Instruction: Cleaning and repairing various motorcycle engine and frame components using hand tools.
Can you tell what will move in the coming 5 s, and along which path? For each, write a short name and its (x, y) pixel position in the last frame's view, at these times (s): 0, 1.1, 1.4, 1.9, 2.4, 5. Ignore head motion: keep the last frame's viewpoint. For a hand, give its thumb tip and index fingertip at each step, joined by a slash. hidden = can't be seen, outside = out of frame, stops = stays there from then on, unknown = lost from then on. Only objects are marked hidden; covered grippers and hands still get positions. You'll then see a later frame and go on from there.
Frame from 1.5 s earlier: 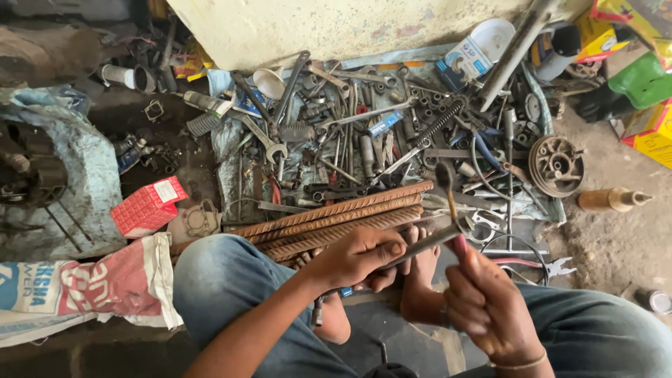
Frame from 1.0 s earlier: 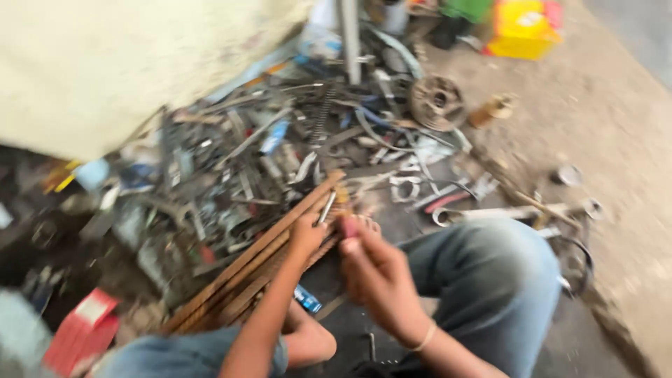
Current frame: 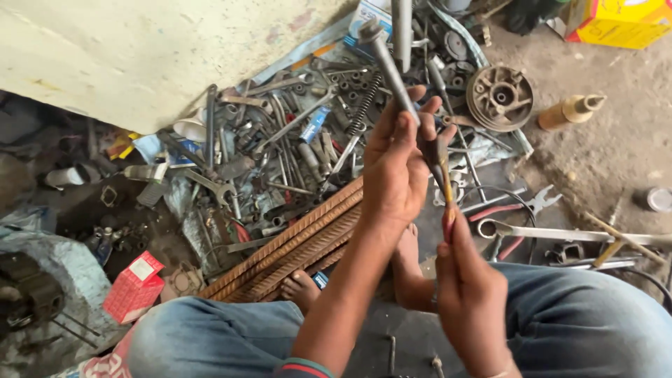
toothbrush with yellow and pink handle: (447, 192) (420, 194) (414, 209) (396, 234) (413, 264) (316, 306)
long steel axle bolt: (403, 100) (288, 148) (310, 152) (262, 144) (304, 114) hidden
left hand: (411, 118)/(419, 94) (258, 137)/(282, 104) (270, 134)/(302, 111) (235, 133)/(262, 109) (302, 115)/(315, 104) (187, 109)/(189, 102)
right hand: (444, 247)/(459, 208) (419, 244)/(427, 214) (393, 254)/(404, 234) (409, 286)/(411, 246) (421, 313)/(432, 277) (375, 336)/(348, 308)

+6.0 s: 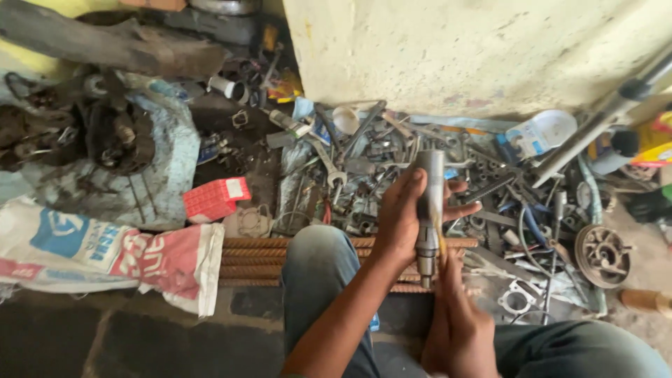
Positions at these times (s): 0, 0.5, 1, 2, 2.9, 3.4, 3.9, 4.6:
toothbrush with yellow and pink handle: (442, 245) (467, 250) (467, 274) (486, 269) (511, 266) (472, 294) (552, 295) (430, 270)
thick stepped metal shaft: (428, 215) (436, 231) (441, 249) (455, 260) (450, 261) (439, 249) (401, 220) (411, 214)
left hand: (418, 177)/(438, 166) (436, 185)/(459, 180) (450, 203)/(472, 212) (457, 209)/(486, 201) (452, 213)/(480, 211) (445, 196)/(446, 207) (377, 167)/(388, 180) (391, 177)/(398, 184)
right hand: (445, 292)/(456, 257) (475, 295)/(485, 262) (492, 301)/(492, 268) (507, 315)/(492, 279) (525, 319)/(516, 280) (480, 340)/(486, 304) (487, 336)/(494, 314) (449, 308)/(455, 284)

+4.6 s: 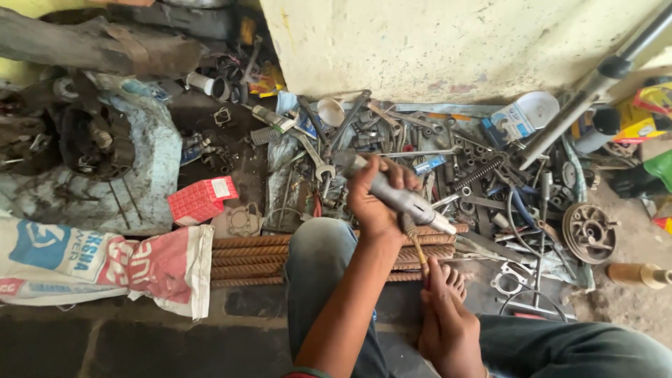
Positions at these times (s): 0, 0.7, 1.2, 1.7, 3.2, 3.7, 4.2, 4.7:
toothbrush with yellow and pink handle: (419, 252) (442, 254) (447, 228) (602, 223) hidden hidden hidden (494, 232)
thick stepped metal shaft: (397, 196) (409, 199) (418, 199) (441, 218) hidden hidden hidden hidden
left hand: (375, 161)/(383, 168) (397, 193)/(413, 160) (428, 215)/(441, 160) (418, 165)/(424, 165) (417, 242)/(412, 232) (388, 234)/(400, 221) (398, 199)/(397, 200) (425, 151)/(427, 161)
right hand: (439, 288)/(445, 264) (442, 284)/(460, 254) (457, 284)/(449, 245) (580, 275)/(567, 238) unknown

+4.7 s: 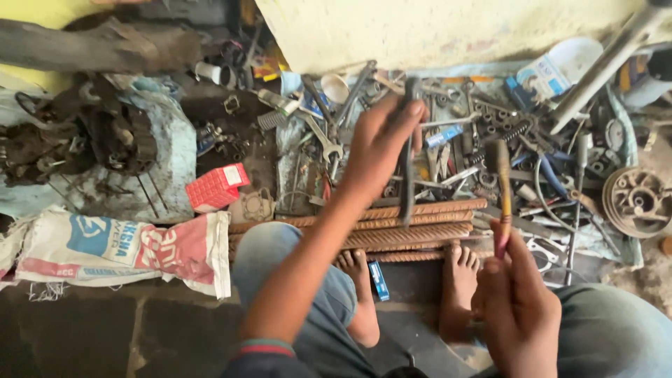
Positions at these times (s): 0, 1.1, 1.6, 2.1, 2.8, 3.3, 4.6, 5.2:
toothbrush with yellow and pink handle: (505, 200) (460, 218) (461, 223) (570, 219) (567, 229) (496, 230) (622, 222) (544, 236)
curved black metal lever: (407, 152) (374, 155) (406, 136) (401, 96) (479, 130) (539, 181) (546, 191) (544, 177)
left hand: (424, 117)/(429, 127) (328, 106)/(367, 134) (418, 147)/(403, 141) (437, 151)/(426, 147) (483, 183)/(489, 175) (475, 195)/(480, 189) (493, 200)/(500, 238) (507, 223)/(490, 266)
right hand: (474, 272)/(481, 228) (450, 276)/(457, 244) (455, 279)/(458, 248) (535, 280)/(532, 246) (537, 287)/(536, 253) (509, 278)/(522, 244) (597, 269)/(622, 241) (564, 275)/(582, 245)

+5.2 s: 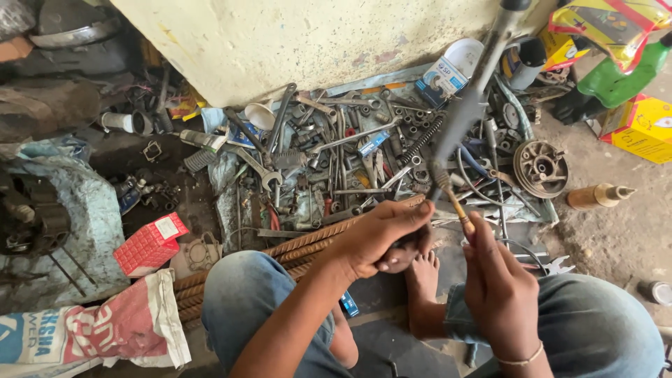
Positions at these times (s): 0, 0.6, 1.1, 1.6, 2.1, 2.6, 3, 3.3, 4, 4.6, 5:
toothbrush with yellow and pink handle: (459, 210) (576, 227) (509, 235) (533, 214) (561, 216) (515, 240) (495, 230) (530, 208) (486, 209) (460, 212) (444, 231)
curved black metal lever: (443, 158) (474, 192) (486, 209) (472, 212) (468, 231) (463, 217) (455, 219) (452, 210) (435, 222) (410, 219) (409, 211)
left hand: (424, 206)/(420, 249) (433, 240)/(412, 283) (441, 253)/(415, 293) (434, 253)/(407, 295) (429, 263)/(401, 300) (431, 259)/(403, 297) (428, 260)/(403, 295) (424, 257)/(402, 293) (432, 273)/(419, 264) (401, 219)/(397, 228) (402, 218)/(392, 221)
right hand: (482, 240)/(489, 210) (548, 263)/(558, 239) (518, 258)/(532, 234) (538, 248)/(546, 227) (558, 252)/(577, 235) (532, 255)/(539, 228) (526, 256)/(534, 229) (527, 256)/(536, 225) (499, 253)/(506, 220) (460, 257)/(466, 228) (459, 264)/(468, 233)

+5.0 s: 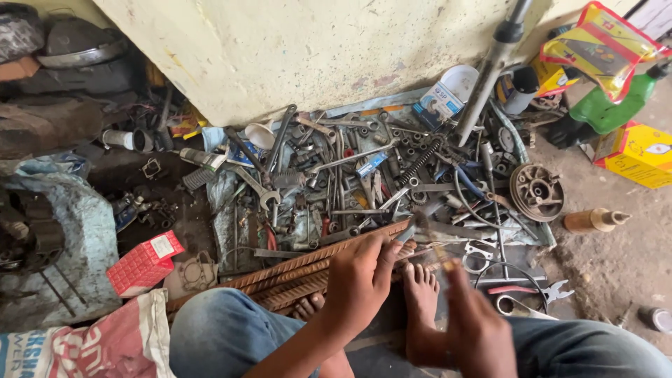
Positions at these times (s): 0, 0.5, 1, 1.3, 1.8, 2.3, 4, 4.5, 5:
toothbrush with yellow and pink handle: (441, 254) (464, 234) (415, 251) (388, 280) (445, 252) (487, 233) (413, 252) (394, 247) (379, 243)
curved black metal lever: (405, 235) (409, 228) (404, 214) (388, 212) (417, 215) (428, 217) hidden hidden hidden
left hand: (398, 243)/(388, 245) (395, 240)/(387, 248) (387, 233)/(384, 231) (352, 224)/(356, 196) (369, 215)/(372, 209) (375, 225)/(385, 224) (427, 264)/(420, 267) (366, 203)/(369, 195) (354, 62)/(363, 49)
right hand: (456, 289)/(464, 257) (461, 283)/(467, 253) (432, 305)/(434, 272) (412, 317)/(407, 284) (452, 296)/(457, 268) (486, 276)/(496, 247) (424, 314)/(424, 280) unknown

